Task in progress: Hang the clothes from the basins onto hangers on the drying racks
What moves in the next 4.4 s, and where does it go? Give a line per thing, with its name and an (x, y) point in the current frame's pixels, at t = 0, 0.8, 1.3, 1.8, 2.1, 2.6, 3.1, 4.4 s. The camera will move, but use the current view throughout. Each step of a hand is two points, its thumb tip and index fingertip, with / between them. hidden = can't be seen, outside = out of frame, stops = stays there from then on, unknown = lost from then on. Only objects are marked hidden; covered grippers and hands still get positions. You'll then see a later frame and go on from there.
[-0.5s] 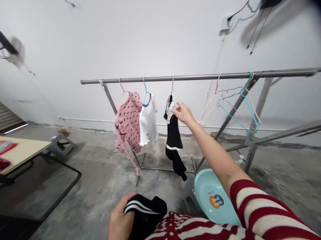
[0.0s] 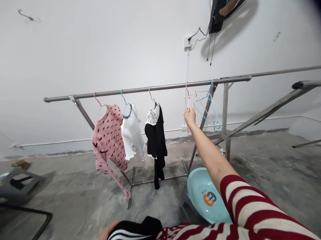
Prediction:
black shirt with white-striped collar: (134, 225) (129, 208) (134, 195) (154, 204) (145, 204) (140, 217) (121, 229) (168, 188)
pink hanger: (189, 107) (198, 182) (168, 196) (177, 185) (170, 175) (176, 187) (141, 207) (159, 159)
right hand: (186, 111)/(186, 108) (197, 185)/(194, 178) (156, 190)/(155, 189) (167, 188)/(166, 184) (190, 161)/(189, 157) (166, 206)/(162, 195) unknown

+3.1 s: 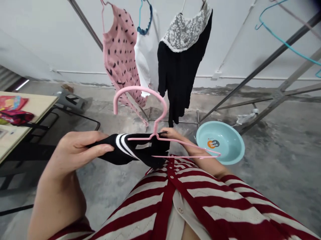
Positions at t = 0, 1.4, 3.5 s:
black shirt with white-striped collar: (138, 150) (187, 131) (212, 92)
pink hanger: (156, 139) (193, 95) outside
black top with white lace collar: (183, 59) (183, 59) (175, 74)
pale gray hanger: (192, 5) (192, 5) outside
left hand: (113, 145)/(109, 145) (146, 109)/(147, 95) (151, 145)/(155, 143)

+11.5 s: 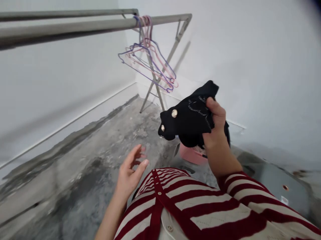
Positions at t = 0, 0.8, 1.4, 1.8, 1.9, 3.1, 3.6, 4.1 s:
black garment with shiny buttons: (193, 119) (68, 216) outside (44, 213) (38, 219) (94, 187) (115, 163) (116, 161)
left hand: (147, 161)/(141, 146) (53, 200)/(62, 185) outside (69, 212)/(53, 200) (48, 209)/(45, 200) (82, 200)/(93, 194) (111, 172)/(110, 169) (114, 180)/(116, 175)
right hand: (204, 98)/(197, 97) (66, 204)/(59, 181) outside/(6, 201) outside outside (66, 178)/(39, 188) (92, 153)/(75, 154) (96, 146)/(82, 146)

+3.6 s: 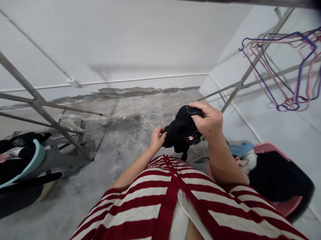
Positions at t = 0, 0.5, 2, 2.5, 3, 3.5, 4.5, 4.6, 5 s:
black garment with shiny buttons: (183, 131) (185, 131) (190, 144) (193, 137) (178, 135) (169, 144) (151, 146) (152, 148) (153, 135)
purple hanger: (278, 68) (278, 68) (278, 68) (278, 68) (278, 68) (278, 68) (290, 71) (269, 86) (209, 130)
left hand: (166, 133)/(166, 130) (166, 140)/(168, 138) (179, 134)/(179, 127) (151, 117)/(154, 111) (146, 120)/(148, 114) (157, 136)/(160, 130) (138, 137)/(138, 133) (138, 133)/(137, 130) (146, 108)/(142, 107)
right hand: (194, 114)/(185, 107) (200, 111)/(194, 104) (197, 133)/(198, 136) (233, 125)/(231, 128) (224, 127)/(221, 127) unknown

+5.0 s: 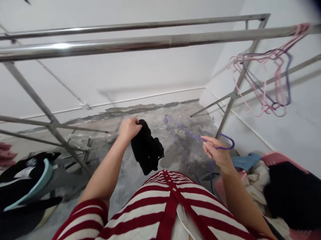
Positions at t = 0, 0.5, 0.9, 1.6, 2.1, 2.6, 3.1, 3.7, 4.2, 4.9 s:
black garment with shiny buttons: (147, 150) (145, 142) (148, 141) (158, 143) (153, 153) (143, 159) (138, 159) (143, 145) (150, 150) (145, 157)
purple hanger: (201, 141) (167, 147) (173, 146) (186, 146) (181, 148) (174, 138) (168, 140) (137, 132) (145, 137) (147, 139)
left hand: (140, 125)/(136, 124) (142, 128)/(142, 124) (150, 152)/(148, 151) (142, 124)/(149, 119) (157, 142)/(152, 139) (150, 138)/(144, 139) (138, 144)/(133, 145) (114, 142)/(113, 138) (120, 147)/(119, 143) (121, 146)/(118, 145)
right hand: (203, 143)/(200, 136) (167, 141)/(164, 138) (173, 138)/(171, 136) (188, 139)/(185, 136) (182, 144)/(179, 141) (193, 126)/(189, 128) (153, 152)/(153, 150) (175, 125)/(173, 124) (187, 137)/(185, 123) (179, 143)/(181, 145)

